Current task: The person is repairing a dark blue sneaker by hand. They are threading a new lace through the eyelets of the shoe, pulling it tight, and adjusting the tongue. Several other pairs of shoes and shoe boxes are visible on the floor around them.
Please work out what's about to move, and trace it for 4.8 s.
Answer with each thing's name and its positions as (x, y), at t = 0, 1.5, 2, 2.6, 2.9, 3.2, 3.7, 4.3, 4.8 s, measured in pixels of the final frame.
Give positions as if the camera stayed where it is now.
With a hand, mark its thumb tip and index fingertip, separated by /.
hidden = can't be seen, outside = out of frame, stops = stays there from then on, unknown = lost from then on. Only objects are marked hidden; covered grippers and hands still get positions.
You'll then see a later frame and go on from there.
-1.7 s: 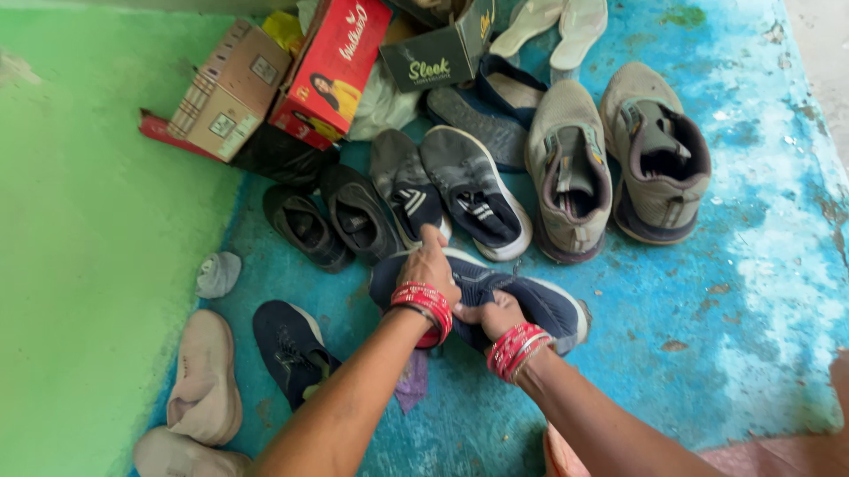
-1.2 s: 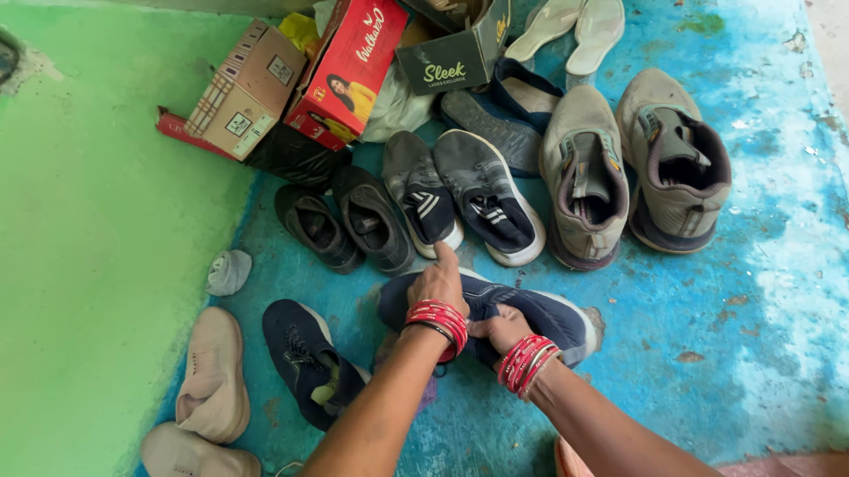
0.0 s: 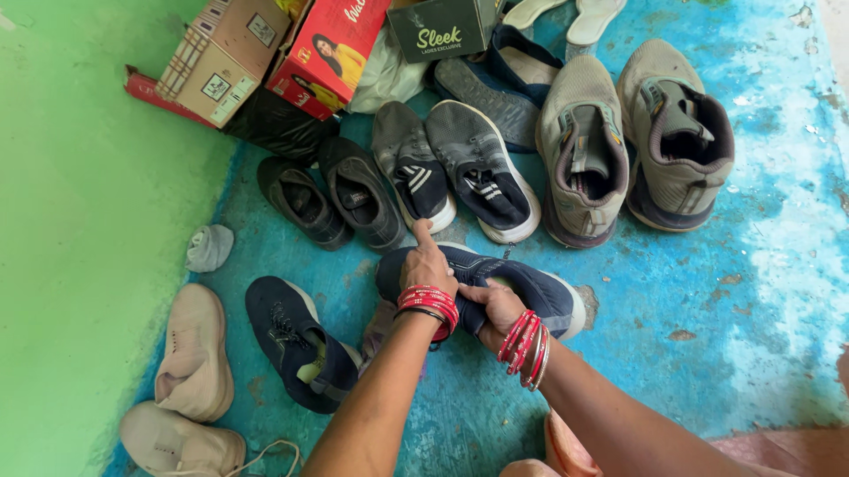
dark blue knit sneaker: (478, 285) (482, 282) (481, 279) (482, 280) (470, 281) (475, 275) (470, 276) (468, 274) (454, 260)
dark blue shoelace: hidden hidden hidden hidden (470, 252) (548, 225) (461, 256) (434, 275) (429, 255)
left hand: (449, 276)/(425, 226) (479, 295)/(452, 240) (471, 288)/(451, 241) (459, 277)/(454, 261) (444, 261)/(442, 254) (451, 257)/(447, 251) (443, 243)/(433, 250) (399, 271)/(368, 274) (382, 250)/(362, 244)
right hand: (463, 284)/(460, 274) (490, 275)/(483, 276) (484, 284)/(481, 293) (475, 286)/(486, 287) (493, 265)/(496, 263) (609, 189)/(629, 175) (483, 283)/(472, 268) (493, 283)/(492, 268) (483, 269)/(480, 269)

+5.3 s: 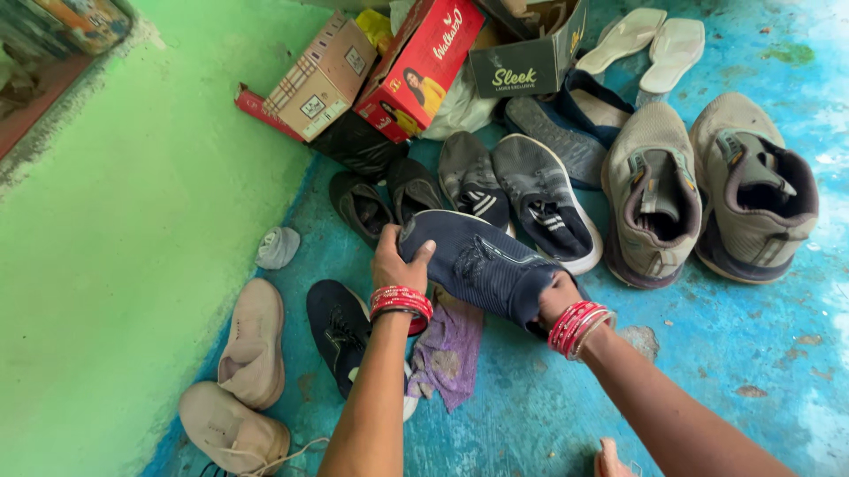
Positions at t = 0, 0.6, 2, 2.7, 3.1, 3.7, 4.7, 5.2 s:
dark blue shoelace: (475, 261) (485, 256) (472, 262) (464, 269) (472, 274) (481, 278) (477, 278) (497, 279)
left hand: (431, 242)/(408, 233) (442, 234)/(418, 218) (433, 240)/(405, 219) (441, 293)/(449, 252) (459, 286)/(466, 263) (470, 276)/(472, 264) (448, 287)/(466, 267) (448, 292)/(461, 270)
right hand: (535, 290)/(533, 285) (530, 283)/(528, 285) (525, 277)/(524, 283) (510, 284)/(508, 288) (508, 284)/(501, 289) (510, 286)/(505, 290) (507, 293)/(507, 299) (537, 287)/(536, 296)

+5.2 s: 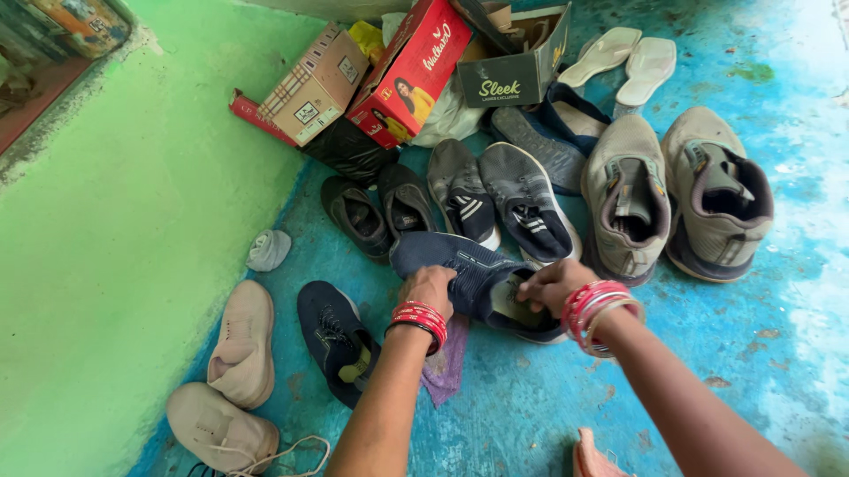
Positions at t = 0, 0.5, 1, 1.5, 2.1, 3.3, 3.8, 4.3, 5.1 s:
dark blue knit sneaker: (478, 280) (507, 286) (507, 286) (507, 286) (507, 286) (507, 286) (507, 286) (481, 281) (492, 273)
dark blue shoelace: (488, 281) (540, 264) (545, 247) (544, 225) (583, 248) (521, 232) (512, 263) (458, 281) (474, 272)
left hand: (441, 294)/(453, 273) (513, 269)/(523, 257) (516, 252)/(513, 251) (523, 221)/(529, 232) (549, 273)/(553, 282) (528, 229)/(526, 230) (501, 256)/(497, 252) (429, 275)/(422, 261) (446, 267)/(413, 228)
right hand: (525, 289)/(525, 298) (566, 260)/(559, 253) (589, 249)/(589, 254) (574, 217)/(572, 238) (624, 177)/(613, 179) (527, 223)/(524, 213) (532, 283)/(526, 286) (499, 300)/(490, 300) (518, 306)/(510, 300)

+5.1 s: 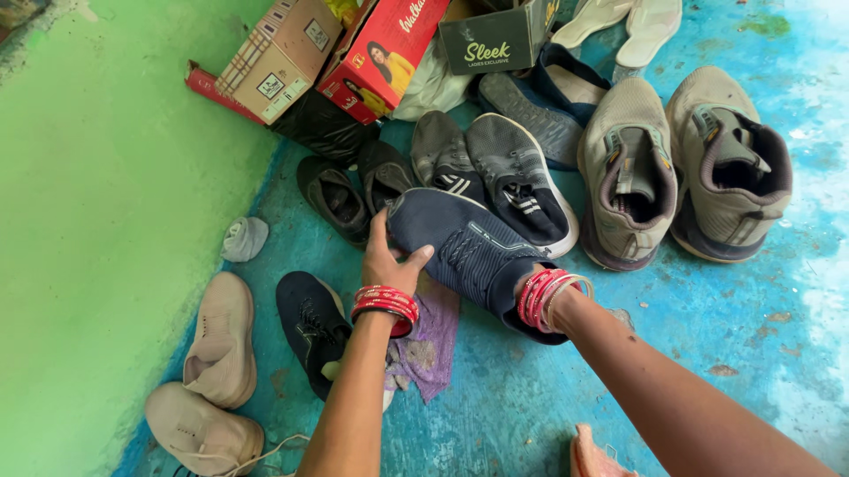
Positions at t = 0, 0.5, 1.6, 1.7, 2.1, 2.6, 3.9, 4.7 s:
dark blue knit sneaker: (478, 258) (477, 255) (482, 243) (482, 246) (494, 253) (497, 255) (496, 286) (496, 283)
dark blue shoelace: (462, 252) (462, 248) (476, 234) (477, 236) (493, 244) (493, 246) (491, 265) (490, 260)
left hand: (428, 250)/(391, 207) (434, 244)/(391, 196) (465, 260)/(462, 229) (463, 260)/(460, 231) (473, 258)/(478, 240) (475, 265)/(483, 245) (481, 288)/(475, 271) (480, 290)/(471, 267)
right hand: (511, 285)/(502, 279) (512, 287)/(502, 279) (503, 282)/(489, 270) (504, 282)/(490, 269) (505, 281)/(487, 266) (509, 292)/(500, 286) (509, 317)/(504, 307) (501, 295)/(494, 277)

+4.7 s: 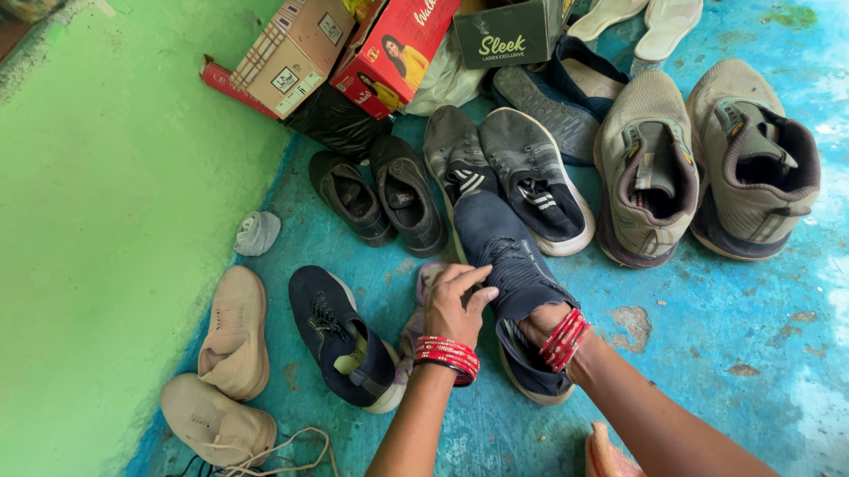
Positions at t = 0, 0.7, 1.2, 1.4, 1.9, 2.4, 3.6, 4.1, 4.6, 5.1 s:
dark blue knit sneaker: (515, 284) (518, 280) (525, 277) (526, 276) stops
left hand: (498, 291)/(488, 268) (493, 314)/(493, 275) (504, 313)/(511, 281) (501, 319)/(509, 287) (498, 275)/(503, 262) (501, 279)/(508, 265) (510, 283)/(502, 270) (509, 279)/(506, 262) stops
right hand: (518, 296)/(511, 278) (507, 289)/(503, 277) (521, 292)/(517, 279) (522, 294)/(517, 281) (536, 300)/(533, 290) (536, 305)/(531, 296) (529, 293)/(521, 281) (540, 268)/(524, 261) (517, 276)/(512, 272) (521, 269)/(512, 262)

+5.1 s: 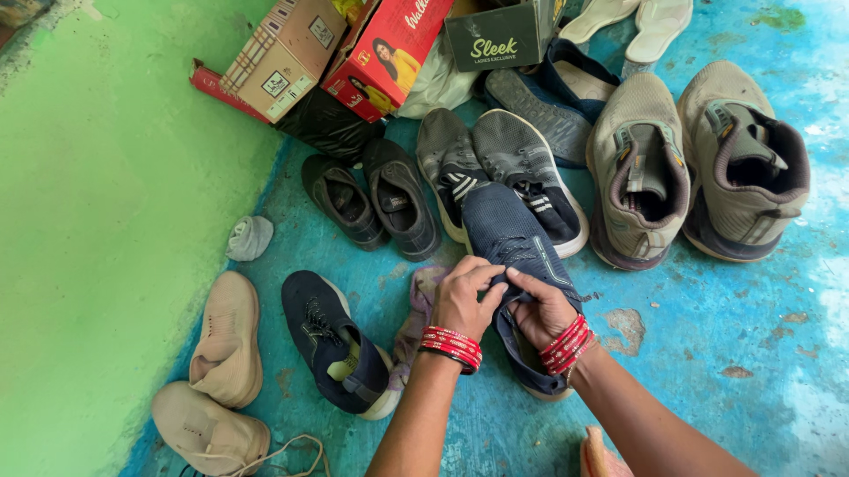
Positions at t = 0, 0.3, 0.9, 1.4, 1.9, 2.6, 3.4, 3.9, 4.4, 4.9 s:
dark blue knit sneaker: (521, 274) (521, 276) (518, 275) (513, 291) (513, 292) (513, 293) (523, 298) (516, 301) (517, 302) (508, 310)
dark blue shoelace: (512, 257) (513, 258) (510, 259) (500, 269) (499, 270) (499, 270) (507, 280) (499, 281) (508, 282) (495, 292)
left hand: (503, 287)/(501, 267) (507, 289)/(505, 268) (498, 292)/(499, 271) (492, 301)/(492, 281) (491, 299)/(491, 281) (489, 299)/(487, 282) (492, 316)/(493, 301) (481, 317)/(482, 302) (501, 332)/(505, 316) (495, 339)/(502, 324)
right hand: (516, 274)/(507, 266) (513, 278)/(503, 270) (510, 279)/(508, 272) (500, 289)/(491, 284) (504, 285)/(500, 279) (504, 286)/(496, 281) (516, 332)/(503, 319) (508, 320)/(497, 328) (518, 308)/(517, 304) (516, 313)/(514, 309)

